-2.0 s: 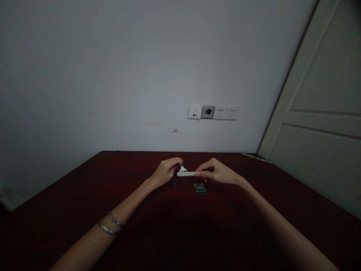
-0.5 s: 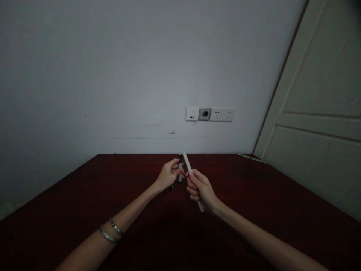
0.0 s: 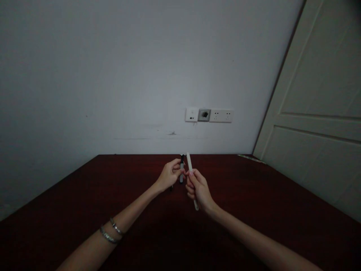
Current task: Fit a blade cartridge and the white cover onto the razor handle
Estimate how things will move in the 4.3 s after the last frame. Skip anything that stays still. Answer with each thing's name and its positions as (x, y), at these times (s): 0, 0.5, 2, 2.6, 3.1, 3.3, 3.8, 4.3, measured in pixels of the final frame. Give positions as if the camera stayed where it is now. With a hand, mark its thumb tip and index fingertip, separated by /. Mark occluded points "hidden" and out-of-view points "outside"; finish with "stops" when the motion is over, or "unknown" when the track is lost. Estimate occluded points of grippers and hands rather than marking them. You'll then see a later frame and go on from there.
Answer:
white toothbrush with dark bristles: (192, 180) (190, 184) (190, 181) (196, 181) (204, 178) (204, 179) (208, 173) (200, 166)
left hand: (186, 170)/(185, 165) (185, 170)/(184, 164) (183, 170)/(183, 165) (172, 166)/(179, 163) (175, 170)/(184, 168) (177, 170)/(184, 169) (177, 166)/(182, 164) (186, 176)/(186, 173)
right hand: (188, 174)/(188, 179) (186, 172)/(187, 178) (187, 176)/(185, 180) (192, 179)/(193, 189) (200, 177)/(204, 187) (198, 179)/(202, 189) (203, 172)/(206, 182) (195, 165)/(199, 172)

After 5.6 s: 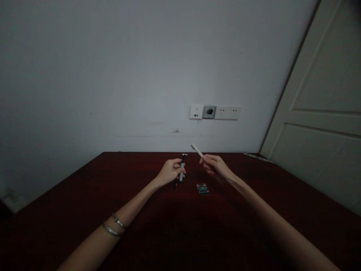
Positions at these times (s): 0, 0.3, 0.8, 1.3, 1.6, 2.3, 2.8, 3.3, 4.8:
white toothbrush with dark bristles: (206, 160) (198, 187) (200, 181) (197, 184) (199, 181) (216, 193) (204, 207) stops
right hand: (203, 157)/(202, 164) (193, 174)/(194, 182) (196, 173)/(195, 180) (194, 174)/(192, 182) (194, 174)/(193, 182) (213, 192)/(206, 193) (201, 209)/(194, 209) (200, 208)/(193, 204) (200, 175)/(199, 177)

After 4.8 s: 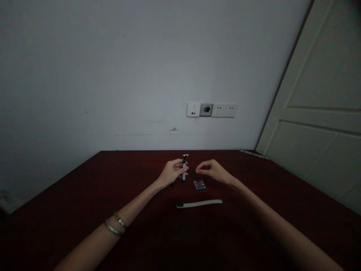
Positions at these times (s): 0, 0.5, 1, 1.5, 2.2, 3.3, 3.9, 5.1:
grey and black razor handle: (184, 169) (185, 166) (180, 162) (180, 161) (178, 160) (183, 164) (183, 166) (181, 164)
blade cartridge with green strip: (195, 172) (190, 167) (188, 163) (187, 161) (189, 148) (184, 151) stops
left hand: (189, 170)/(188, 164) (189, 168)/(188, 162) (185, 162)/(183, 158) (185, 161)/(183, 158) (183, 162)/(179, 159) (190, 169)/(185, 166) (190, 169)/(187, 167) (186, 166)/(186, 163)
right hand: (197, 172)/(196, 173) (192, 168)/(191, 169) (194, 166)/(189, 160) (194, 166)/(186, 162) (193, 149)/(191, 150) (188, 152)/(186, 152) stops

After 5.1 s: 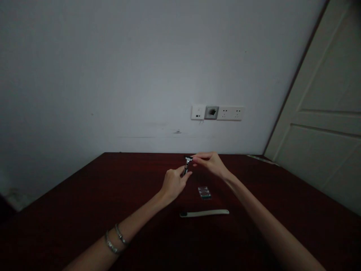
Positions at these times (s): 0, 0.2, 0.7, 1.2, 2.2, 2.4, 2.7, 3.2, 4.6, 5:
grey and black razor handle: (185, 170) (186, 170) (179, 167) (184, 172) (187, 189) stops
blade cartridge with green strip: (189, 157) (190, 157) (174, 151) (182, 157) (184, 177) stops
dark blade cartridge: (176, 189) (176, 189) (176, 189) (176, 189) (175, 187) (177, 181) (182, 173) (189, 178) (202, 192) (201, 192)
left hand: (190, 173)/(191, 169) (190, 172)/(191, 168) (181, 163)/(182, 159) (183, 171)/(184, 173) (177, 191)/(178, 184) (179, 186)/(180, 181) (179, 172)/(184, 174) (185, 177)/(191, 179) (170, 166)/(173, 167) (170, 165)/(172, 167)
right hand: (193, 159)/(190, 160) (194, 159)/(190, 158) (188, 169)/(190, 175) (185, 182)/(189, 188) (187, 198)/(191, 200) (185, 197)/(191, 199) (192, 174)/(192, 178) (191, 175)/(191, 176) (207, 190)/(205, 193) (205, 190)/(204, 192)

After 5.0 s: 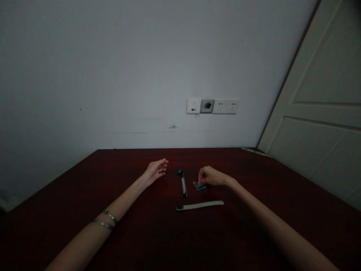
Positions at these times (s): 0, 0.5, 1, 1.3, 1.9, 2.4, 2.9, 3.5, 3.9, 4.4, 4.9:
grey and black razor handle: (183, 184) (183, 185) (183, 186) (199, 170) (243, 177) (242, 177) (244, 178) (246, 180) stops
clear plastic cartridge case: (200, 187) (200, 187) (200, 187) (200, 187) (200, 183) (199, 183) (205, 182) (219, 192) (253, 172) (257, 179) (258, 179)
blade cartridge with green strip: (180, 172) (180, 171) (178, 171) (194, 157) (234, 166) stops
left hand: (166, 160)/(168, 162) (161, 158)/(163, 159) (159, 156)/(160, 157) (167, 161)/(167, 162) (201, 190)/(197, 182) (201, 192)/(196, 181) (204, 190)/(200, 180) (219, 202)/(211, 188) (204, 180)/(200, 176) (202, 201)/(197, 197) (203, 204)/(200, 203)
right hand: (200, 183)/(200, 185) (180, 180)/(185, 178) (182, 180)/(183, 178) (198, 167)/(199, 168) (241, 174)/(242, 178) (239, 175)/(244, 180) (225, 188)/(217, 173) (227, 203)/(218, 186) (257, 180)/(250, 170) (263, 184)/(255, 176) (258, 172)/(253, 164)

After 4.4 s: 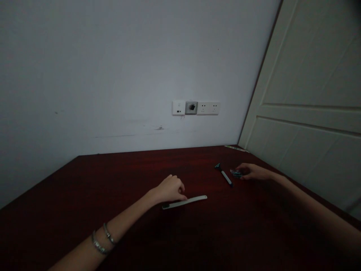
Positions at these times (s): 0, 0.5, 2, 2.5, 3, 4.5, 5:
white toothbrush with dark bristles: (186, 202) (188, 199) (235, 177) (235, 179) stops
left hand: (187, 199)/(183, 195) (188, 202)/(186, 201) (188, 178)/(190, 173) (184, 180)/(187, 177) (160, 173)/(163, 168) (150, 178)/(152, 172) (150, 178)/(152, 172)
right hand: (241, 178)/(236, 171) (237, 167)/(233, 160) (240, 182)/(242, 186) (240, 184)/(241, 187) (229, 172)/(227, 170) (192, 178)/(190, 173) (192, 178)/(190, 173)

